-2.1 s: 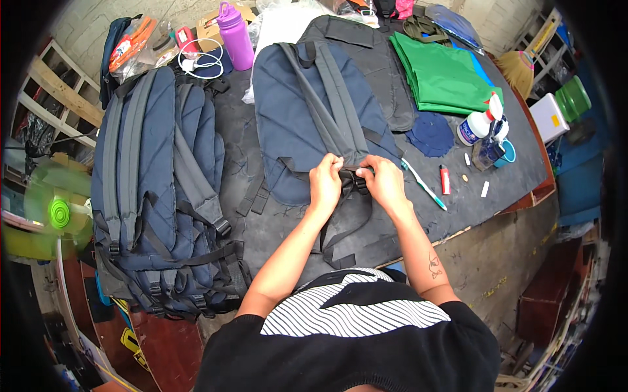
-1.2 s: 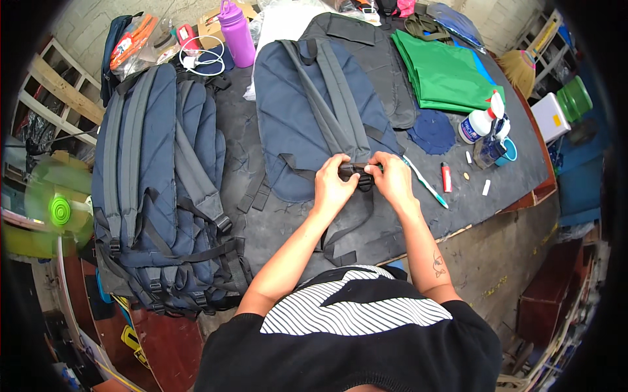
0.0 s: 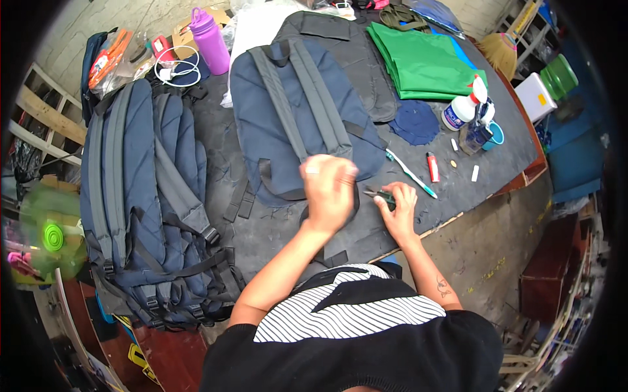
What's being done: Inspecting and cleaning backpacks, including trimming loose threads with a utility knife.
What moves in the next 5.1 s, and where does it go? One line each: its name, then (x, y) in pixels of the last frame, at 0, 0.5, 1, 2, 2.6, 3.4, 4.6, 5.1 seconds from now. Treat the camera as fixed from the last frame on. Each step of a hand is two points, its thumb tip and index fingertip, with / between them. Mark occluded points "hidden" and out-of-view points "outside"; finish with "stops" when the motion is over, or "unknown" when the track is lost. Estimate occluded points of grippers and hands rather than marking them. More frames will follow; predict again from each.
red lighter: (433, 168) (428, 160) (349, 168) (313, 169) (312, 170) (318, 171) (320, 161) (321, 152)
left hand: (353, 175)/(352, 173) (295, 157)/(275, 141) (319, 143)/(334, 149) (283, 134)/(292, 142) (284, 136)/(291, 144) (288, 134)/(290, 138) (282, 129)/(307, 127) (277, 130)/(305, 126)
right hand: (381, 196)/(388, 187) (425, 160)/(432, 153) (332, 171)/(348, 148) (305, 166)/(316, 155) (305, 167)/(317, 157) (308, 168)/(317, 157) (311, 157)/(322, 152) (310, 148)/(321, 143)

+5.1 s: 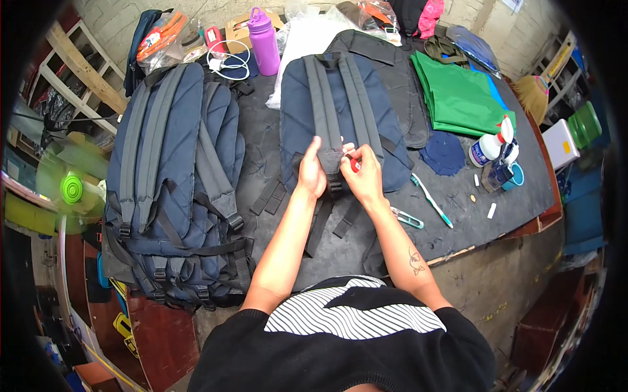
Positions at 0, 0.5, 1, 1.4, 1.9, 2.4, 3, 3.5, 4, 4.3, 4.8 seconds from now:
red lighter: (354, 165) (341, 164) (346, 156) (347, 160) (349, 164) (345, 168) (349, 173) (346, 174) (349, 179) (357, 178) (346, 173)
left hand: (316, 138)/(341, 139) (302, 138)/(340, 140) (328, 158)/(314, 129) (330, 162)/(329, 130) (334, 163)/(330, 135) (337, 166)/(335, 140) (328, 149)/(331, 145) (331, 151)/(329, 146) (316, 138)/(332, 140) (323, 139)/(319, 139) (327, 141)/(327, 143)
right hand: (344, 160)/(354, 157) (335, 162)/(347, 154) (340, 151)/(340, 145) (347, 145)/(350, 144) (339, 159)/(347, 161) (336, 163)/(348, 160) (339, 168)/(352, 164) (338, 170)/(350, 166) (333, 176)/(336, 168) (343, 174)/(347, 171) (340, 169)/(352, 161)

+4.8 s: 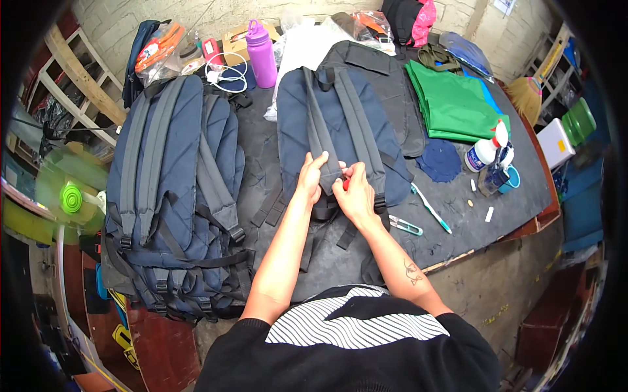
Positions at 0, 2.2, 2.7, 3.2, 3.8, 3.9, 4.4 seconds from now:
red lighter: (345, 183) (444, 205) stops
green-handled thread snips: (405, 225) (368, 192) (361, 192) (367, 190) stops
left hand: (326, 152)/(326, 154) (339, 182)/(344, 180) (337, 177)/(338, 179) (341, 185)/(343, 181) (329, 161)/(331, 168) (325, 157)/(329, 166) (326, 159)/(328, 164)
right hand: (339, 180)/(351, 171) (366, 197)/(372, 188) (359, 196)/(366, 188) (366, 194)/(372, 186) (363, 194)/(369, 184) stops

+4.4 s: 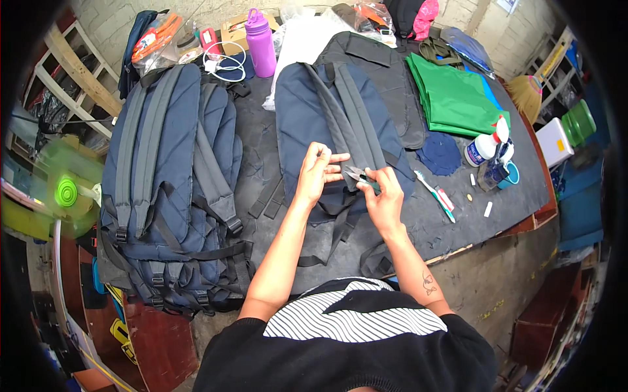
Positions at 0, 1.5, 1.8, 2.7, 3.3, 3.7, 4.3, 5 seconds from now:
red lighter: (446, 199) (446, 199) (446, 199) (446, 199) (446, 199) (419, 170) (359, 183) (374, 185)
green-handled thread snips: (364, 177) (366, 179) (371, 166) (363, 167) (449, 174) (454, 175) stops
left hand: (327, 148)/(328, 154) (343, 175)/(343, 155) (342, 173)/(341, 149) (344, 179)/(345, 155) (341, 163)/(337, 154) (335, 145)/(352, 154) (316, 145)/(352, 152) (324, 161)/(347, 152)
right hand: (361, 183)/(368, 174) (358, 182)/(360, 176) (369, 173)/(374, 159) (359, 169)/(361, 160) (443, 186)/(449, 184) (411, 169)/(414, 170) (347, 181)/(361, 176) (364, 177)/(365, 181)

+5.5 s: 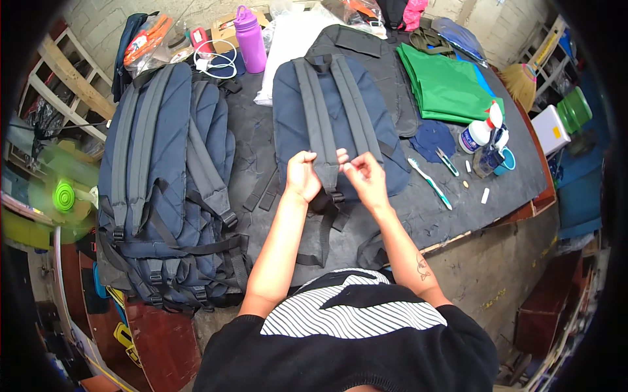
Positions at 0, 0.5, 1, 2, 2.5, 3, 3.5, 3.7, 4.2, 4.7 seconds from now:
red lighter: (357, 171) (423, 193) hidden hidden (417, 199) stops
green-handled thread snips: (447, 163) (447, 163) (447, 163) (447, 163) (447, 163) (447, 163) (447, 160) (451, 159) (393, 184) (391, 180)
left hand: (308, 151)/(327, 141) outside unknown
right hand: (348, 166)/(357, 166) (410, 185)/(420, 185) (397, 184)/(405, 175) (385, 172)/(384, 170) (382, 172)/(382, 165) (425, 190)/(427, 184) (447, 167)/(452, 161) (450, 164)/(452, 161) (394, 192)/(397, 181) (386, 184)/(391, 178)

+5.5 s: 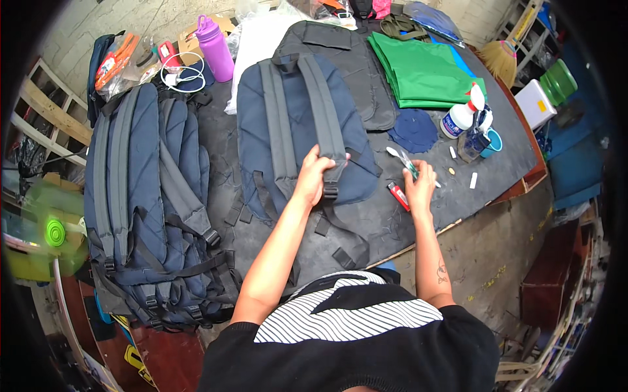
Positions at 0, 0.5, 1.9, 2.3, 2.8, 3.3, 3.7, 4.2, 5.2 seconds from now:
navy backpack with grey straps: (303, 132) (299, 133) (299, 121) stops
red lighter: (398, 195) (372, 176) (335, 160) (324, 158) (320, 173) (322, 177) (322, 175) (322, 182) (341, 173)
green-handled thread snips: (409, 165) (412, 178) stops
left hand: (332, 161)/(339, 152) (323, 145)/(345, 143) (311, 133)/(324, 131) (305, 132)/(320, 133) (296, 127)/(321, 132) (297, 127)/(325, 132) (302, 126)/(325, 131) (296, 152)/(315, 147) (312, 153)/(310, 137)
right hand: (402, 172)/(412, 164) (372, 167)/(372, 167) (322, 155)/(329, 149) (319, 156)/(324, 146) (315, 171)/(325, 157) (316, 175)/(325, 161) (315, 173)/(325, 162) (312, 177)/(325, 170) (329, 167)/(342, 162)

